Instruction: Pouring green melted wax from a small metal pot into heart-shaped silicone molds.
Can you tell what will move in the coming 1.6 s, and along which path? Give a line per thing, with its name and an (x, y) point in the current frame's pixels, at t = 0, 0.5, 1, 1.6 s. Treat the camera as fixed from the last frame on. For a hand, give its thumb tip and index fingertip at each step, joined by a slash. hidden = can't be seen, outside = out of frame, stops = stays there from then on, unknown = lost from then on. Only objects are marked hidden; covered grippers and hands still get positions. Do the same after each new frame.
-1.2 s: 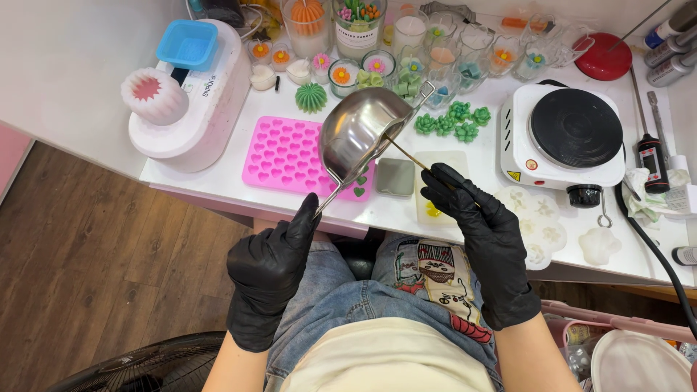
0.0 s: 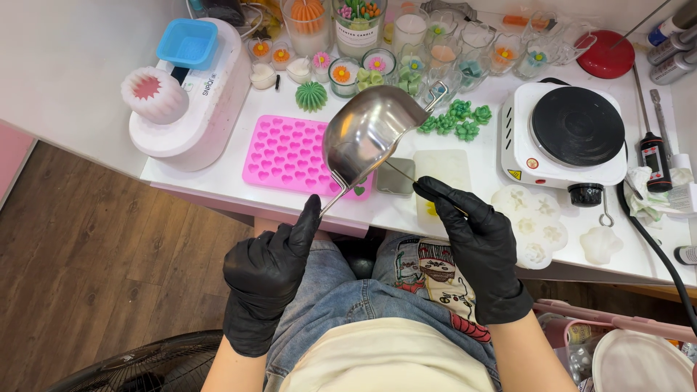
long gold spoon: (413, 180) (412, 181) (447, 173) (434, 181)
right hand: (437, 207)/(431, 183) (437, 207)/(429, 183) (494, 188)/(478, 175) (478, 183)/(458, 177)

